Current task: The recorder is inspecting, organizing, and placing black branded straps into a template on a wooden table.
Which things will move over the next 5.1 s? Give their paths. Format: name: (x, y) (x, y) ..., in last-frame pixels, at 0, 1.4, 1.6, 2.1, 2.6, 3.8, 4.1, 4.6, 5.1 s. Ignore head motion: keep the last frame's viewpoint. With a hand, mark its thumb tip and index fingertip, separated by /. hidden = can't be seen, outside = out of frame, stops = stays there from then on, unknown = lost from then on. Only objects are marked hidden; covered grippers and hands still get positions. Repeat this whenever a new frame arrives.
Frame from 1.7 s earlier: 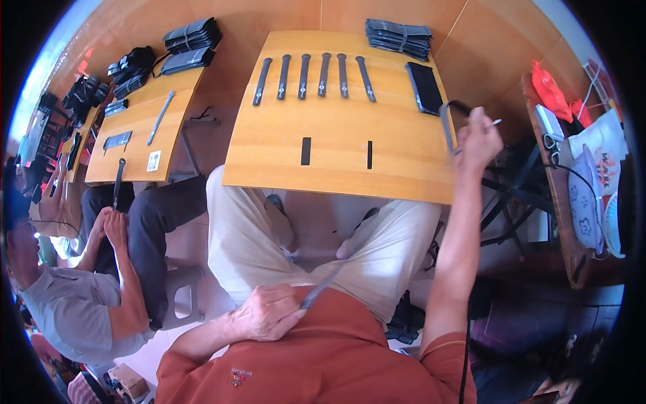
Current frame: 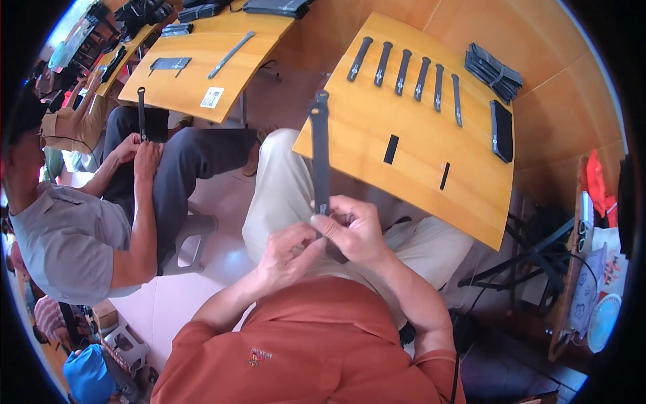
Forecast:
black branded strap: (321, 167) (303, 203) (300, 207) (294, 224) (290, 237) (289, 239) (289, 244) (286, 266) (301, 298)
black branded strap: (321, 167) (303, 203) (300, 207) (294, 224) (290, 237) (289, 239) (289, 244) (286, 266) (301, 298)
left hand: (318, 240)/(315, 239) (343, 237)/(343, 225) (347, 240)/(346, 229) (347, 247)/(347, 236) (355, 250)/(357, 240) (348, 256)/(355, 246) (352, 259)/(356, 249) (349, 263)/(354, 252) (346, 263)/(355, 253)
right hand: (317, 216)/(315, 202) (361, 257)/(365, 242) (362, 256)/(365, 243) (364, 256)/(367, 244) (366, 254)/(366, 246) (366, 260)/(364, 251) (365, 260)/(365, 251) (367, 265)/(363, 254) (365, 264)/(364, 257)

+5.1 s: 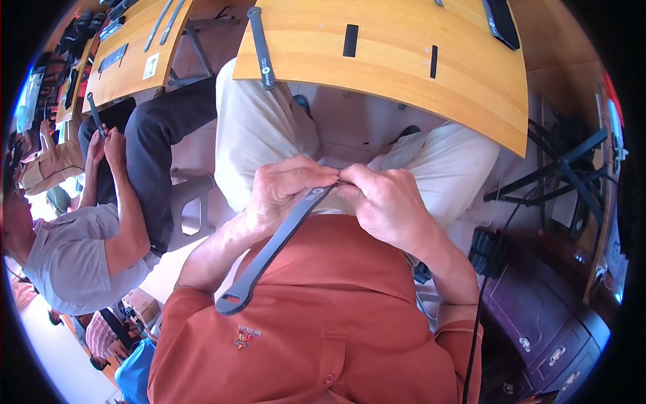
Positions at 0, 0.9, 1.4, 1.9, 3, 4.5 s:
black branded strap: (275, 245) (377, 79) (430, 121) (451, 113) (476, 114) (518, 109)
black branded strap: (275, 245) (385, 80) (440, 127) (460, 119) (481, 117) (348, 191)
left hand: (324, 192)/(331, 177) (363, 155)/(363, 140) (399, 155)/(407, 145) (391, 165)/(399, 159) (414, 184)/(425, 173) (324, 203)/(329, 202)
right hand: (350, 189)/(347, 181) (383, 176)/(383, 147) (413, 193)/(421, 163) (425, 209)/(418, 192) (419, 194)/(439, 188) (525, 155)/(530, 151)

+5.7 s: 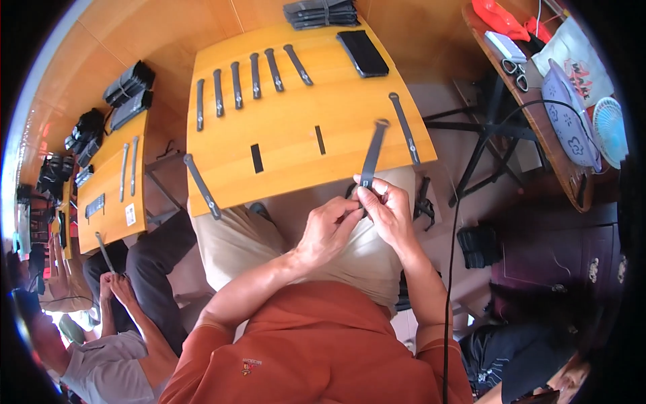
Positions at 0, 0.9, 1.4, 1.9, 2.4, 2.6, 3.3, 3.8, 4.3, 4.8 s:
black branded strap: (372, 157) (369, 134) stops
left hand: (357, 217)/(358, 210) (373, 162)/(374, 143) (380, 148)/(380, 137) (381, 143)/(378, 135) (380, 141)/(376, 132) (377, 136)/(372, 129) (311, 109)/(300, 104) (293, 115)/(281, 116) (310, 113)/(304, 108) (349, 185)/(351, 180)
right hand: (359, 191)/(354, 184) (382, 180)/(385, 176) (261, 304)/(261, 283) (267, 286)/(258, 277) (270, 270)/(266, 264) (270, 275)/(263, 265) (278, 267)/(270, 265) (278, 269)/(271, 270) (379, 291)/(382, 287) (563, 218)/(565, 220)

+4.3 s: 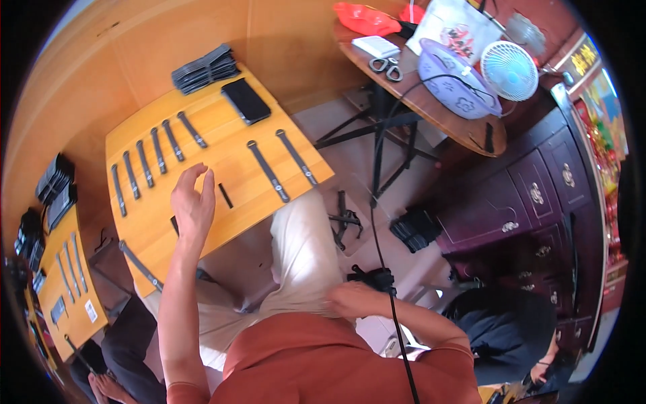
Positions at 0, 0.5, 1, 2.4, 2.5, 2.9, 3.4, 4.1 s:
black branded strap: (489, 137) (489, 137) (488, 131) (193, 272) (195, 274) (208, 279) (206, 297) (205, 305)
black branded strap: (489, 137) (489, 137) (488, 131) (193, 272) (195, 274) (208, 279) (206, 297) (205, 305)
left hand: (208, 174)/(203, 171) (257, 227)/(256, 222) (269, 251)/(268, 244) (242, 262)/(238, 252) (241, 264)/(237, 253) (257, 272)/(253, 257) (258, 287)/(253, 275) (259, 293)/(255, 283)
right hand: (331, 306)/(333, 301) (477, 169)/(481, 169) (486, 144)/(491, 143) (371, 254)/(370, 247) (354, 277)/(349, 270) (333, 280)/(322, 269) (281, 283)/(267, 276) (279, 289)/(266, 282)

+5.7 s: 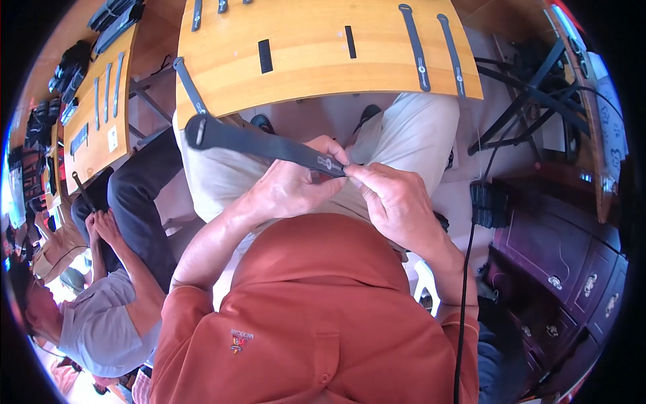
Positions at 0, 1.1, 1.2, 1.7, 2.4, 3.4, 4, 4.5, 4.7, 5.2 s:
black branded strap: (268, 145) (293, 110) (291, 113) (284, 114) (349, 117) (339, 113) (542, 80) (476, 21) (408, 7) (308, 43)
black branded strap: (268, 145) (291, 109) (289, 112) (283, 113) (347, 114) (337, 110) (357, 199) (299, 150) (278, 135) (258, 135)
left hand: (340, 181)/(339, 164) (339, 187)/(347, 179) (336, 187)/(346, 182) (336, 188)/(347, 181) (326, 199)/(327, 195) (349, 211)/(353, 205) (305, 265)/(297, 262) (295, 237)/(301, 228) (289, 226)/(295, 218) (281, 213)/(290, 207)
right hand: (364, 186)/(351, 170) (347, 190)/(345, 178) (347, 189)/(345, 180) (360, 189)/(348, 177) (353, 199)/(351, 192) (348, 210)/(357, 187) (571, 93)/(557, 94) (510, 46)/(508, 40) (452, 40)/(458, 34) (343, 89)/(333, 79)

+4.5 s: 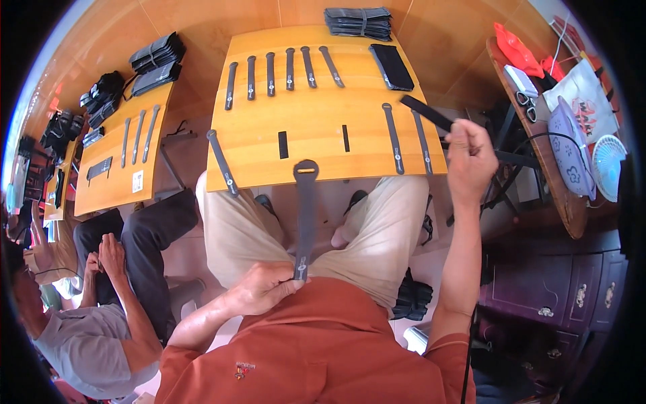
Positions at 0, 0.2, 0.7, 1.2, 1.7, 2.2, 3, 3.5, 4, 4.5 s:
black branded strap: (430, 114) (385, 112) (315, 138) stops
black branded strap: (305, 220) (289, 208) (273, 207) (308, 193) (396, 282) (542, 221) (537, 120) (540, 131) (539, 147) hidden
left hand: (301, 285)/(305, 279) (296, 277)/(300, 272) (289, 267)/(296, 265) (312, 259)/(316, 257) (345, 271)/(349, 259) (334, 260)/(339, 253) (334, 260)/(337, 254) (334, 261)/(336, 257) (333, 247)/(336, 241) (298, 215)/(298, 208)
right hand: (454, 125)/(454, 121) (414, 132)/(418, 127) (338, 175)/(331, 167) (313, 232)/(321, 213) (429, 297)/(425, 292) (535, 259)/(544, 244) (539, 137)/(545, 134) (547, 147)/(546, 150) (539, 195)/(542, 192) (349, 213)/(354, 200)

